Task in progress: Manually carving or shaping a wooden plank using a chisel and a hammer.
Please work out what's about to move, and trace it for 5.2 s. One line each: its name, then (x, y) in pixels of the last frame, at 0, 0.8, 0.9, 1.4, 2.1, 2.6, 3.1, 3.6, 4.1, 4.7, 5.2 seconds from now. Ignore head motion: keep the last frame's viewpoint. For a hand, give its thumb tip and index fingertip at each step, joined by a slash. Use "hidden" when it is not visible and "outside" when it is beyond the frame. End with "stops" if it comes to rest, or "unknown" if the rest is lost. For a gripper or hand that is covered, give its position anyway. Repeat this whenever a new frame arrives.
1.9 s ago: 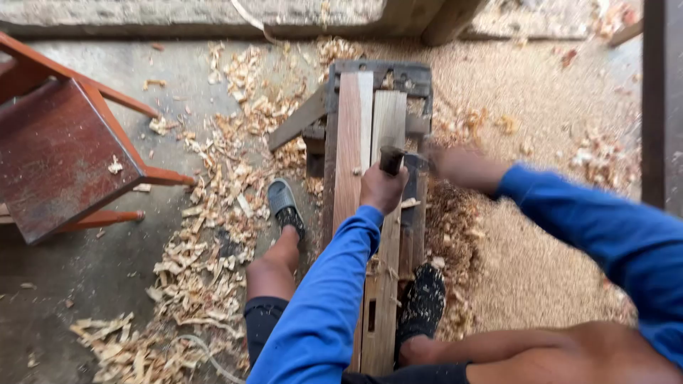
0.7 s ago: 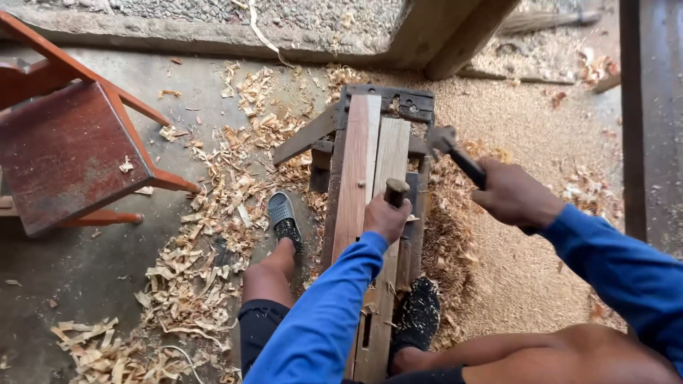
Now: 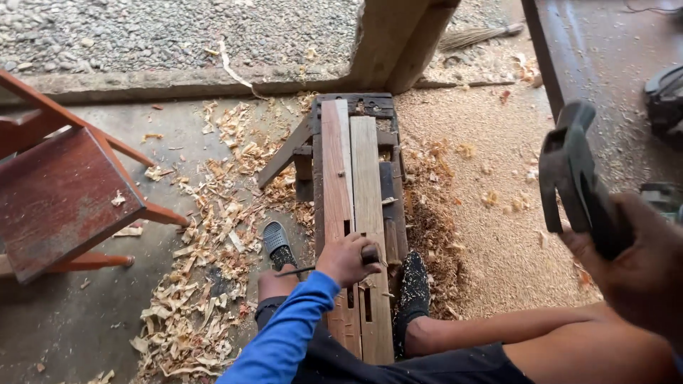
wooden-handled chisel: (333, 263) (340, 238) (354, 243) (374, 236) (379, 240) (378, 241) (380, 247) (370, 211) (380, 270) (382, 280) (391, 316)
claw hammer with black handle: (587, 197) (481, 327) (466, 327) (455, 329) (451, 327) (623, 308) (495, 261) (440, 279) (463, 302) (455, 318) (452, 321)
left hand: (381, 271)/(373, 246) (365, 220)/(353, 226) (382, 227)/(366, 235) (405, 227)/(390, 231) (411, 233)/(392, 237) (405, 233)/(389, 239) (407, 241)/(393, 241) (390, 196)/(388, 193) (411, 279)/(395, 277) (417, 292)/(410, 291) (413, 367)/(411, 355)
right hand: (567, 233)/(584, 224) (458, 329)/(453, 332) (446, 334)/(442, 332) (435, 335)/(431, 331) (432, 334)/(427, 330) (602, 340)/(568, 298) (493, 304)/(499, 299) (431, 309)/(440, 304) (456, 314)/(446, 326) (450, 328)/(439, 341) (450, 328)/(437, 340)

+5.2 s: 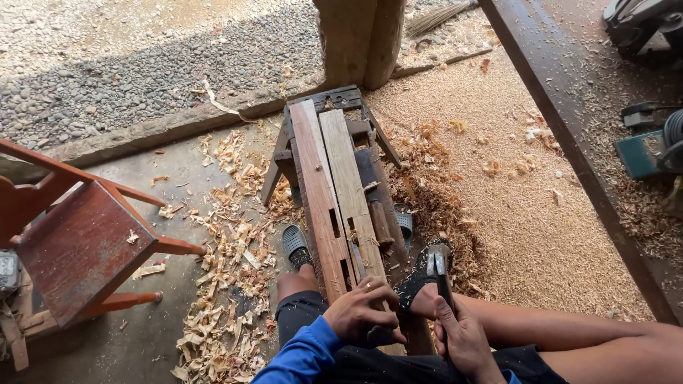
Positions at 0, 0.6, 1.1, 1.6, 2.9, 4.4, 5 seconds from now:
wooden-handled chisel: (368, 293) (365, 292) (367, 284) (361, 277) (368, 295) (341, 226) (349, 223)
claw hammer with black handle: (443, 293) (439, 293) (411, 328) hidden (461, 298) (455, 290) (580, 234)
left hand: (399, 338)/(393, 326) (400, 320)/(386, 307) (392, 299)/(382, 294) (387, 295)/(381, 288) (384, 333)/(395, 335) (371, 220)/(358, 220) (370, 210)/(363, 224)
right hand: (440, 300)/(434, 317) (434, 306)/(426, 306) (407, 347)/(406, 330) unknown

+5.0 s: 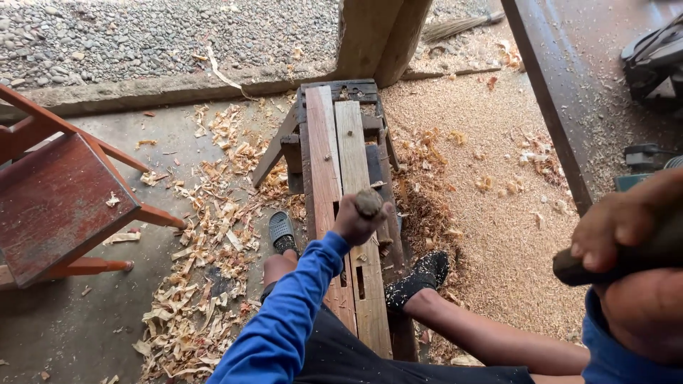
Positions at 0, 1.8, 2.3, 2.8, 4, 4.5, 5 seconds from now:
wooden-handled chisel: (365, 211) (328, 195) (323, 192) (339, 216) (375, 188) (369, 188) (367, 175)
claw hammer with black handle: (630, 256) hidden hidden (444, 268) (477, 192) (405, 168) (393, 157)
left hand: (389, 202)/(378, 215) (362, 186)/(350, 195) (346, 183)/(338, 185) (363, 202)/(355, 207) (396, 176)/(389, 174) (389, 175)/(387, 168) (383, 171)/(380, 172)

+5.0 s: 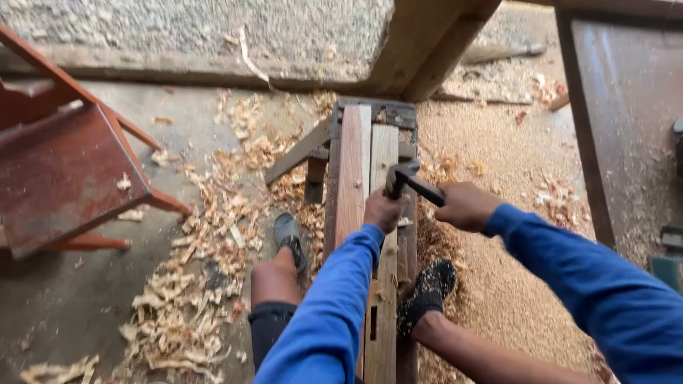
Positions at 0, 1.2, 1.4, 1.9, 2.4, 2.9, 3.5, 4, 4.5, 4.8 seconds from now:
wooden-handled chisel: (390, 198) (383, 208) (397, 317) (398, 303) (403, 276) (381, 272) (404, 259) (390, 257) (402, 313) (398, 349)
claw hammer with black handle: (424, 190) (482, 255) (520, 323) (520, 337) (517, 336) (510, 344) (547, 348) (448, 329) (500, 358) (480, 350)
left hand: (407, 199)/(403, 198) (403, 208)/(396, 206) (420, 317)/(412, 312) (429, 299)/(414, 301) (447, 279)/(434, 276) (411, 266)/(399, 269) (435, 259)/(417, 261) (419, 255)/(411, 249) (440, 312)/(419, 299) (428, 365)/(412, 365)
right hand: (435, 213)/(441, 205) (477, 287)/(491, 281) (494, 355)/(501, 348) (500, 365)/(510, 358) (499, 363)/(511, 352) (492, 373)/(503, 361) (510, 379)/(519, 368) (446, 349)/(458, 347) (492, 360)/(475, 367) (474, 357)/(460, 363)

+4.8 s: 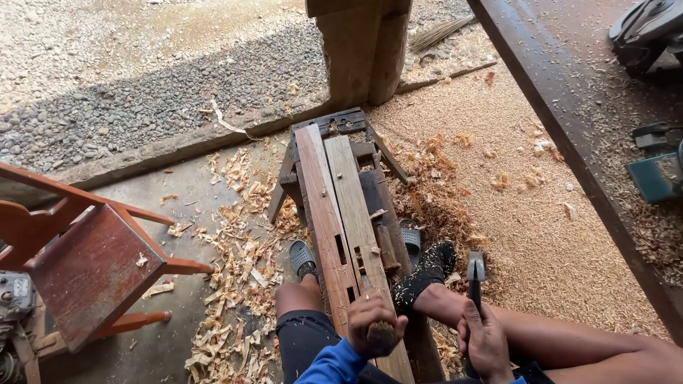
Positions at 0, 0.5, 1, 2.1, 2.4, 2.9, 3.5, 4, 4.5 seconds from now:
wooden-handled chisel: (375, 313) (329, 242) (318, 277) (365, 302) (372, 312) (379, 313) (371, 299) (365, 290) (364, 283)
claw hammer with black handle: (474, 297) (475, 294) (467, 293) (464, 297) (464, 296) (458, 298) (420, 363) (403, 339) (411, 329)
left hand: (405, 317)/(391, 323) (385, 278)/(377, 285) (359, 271)/(356, 251) (402, 342)/(407, 335) (402, 359)/(408, 353) (399, 355)/(405, 336) (395, 318)/(386, 312) (389, 316)/(385, 312) (388, 312)/(389, 302)
right hand: (469, 304)/(461, 315) (469, 302)/(460, 314) (463, 302)/(453, 314) (460, 300)/(451, 313) (460, 300)/(450, 313) (455, 305)/(447, 318) (421, 269)/(425, 264) (406, 284)/(410, 278) (426, 340)/(427, 323)

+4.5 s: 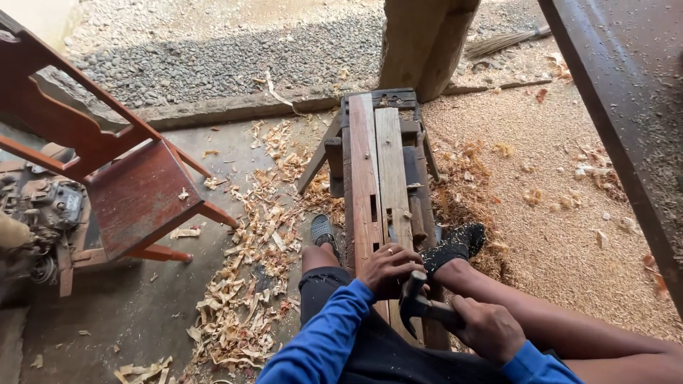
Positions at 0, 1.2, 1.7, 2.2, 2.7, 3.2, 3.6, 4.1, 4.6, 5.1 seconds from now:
wooden-handled chisel: (398, 256) (395, 276) (398, 275) (399, 275) (375, 224) (389, 189) (395, 192) (401, 208) (384, 222) (383, 189)
claw hammer with black handle: (435, 309) (464, 356) (419, 370) (429, 331) (512, 331) (475, 300) (561, 232) (467, 253) (480, 268) (478, 268)
left hand: (416, 288)/(420, 278) (405, 307)/(418, 305) (403, 301)/(419, 297) (404, 304)/(419, 303) (399, 210)/(387, 207) (409, 177)/(399, 174) (416, 192)/(404, 175) (420, 202)/(413, 196) (415, 169)/(416, 183) (400, 180)/(388, 176)
right hand: (449, 322)/(452, 306) (440, 286)/(432, 283) (450, 314)/(447, 305) (451, 337)/(453, 329) (481, 339)/(483, 329) (453, 309)/(452, 310) (467, 236)/(471, 210) (466, 266)/(456, 265) (481, 267)/(470, 280) (481, 262)/(469, 276)

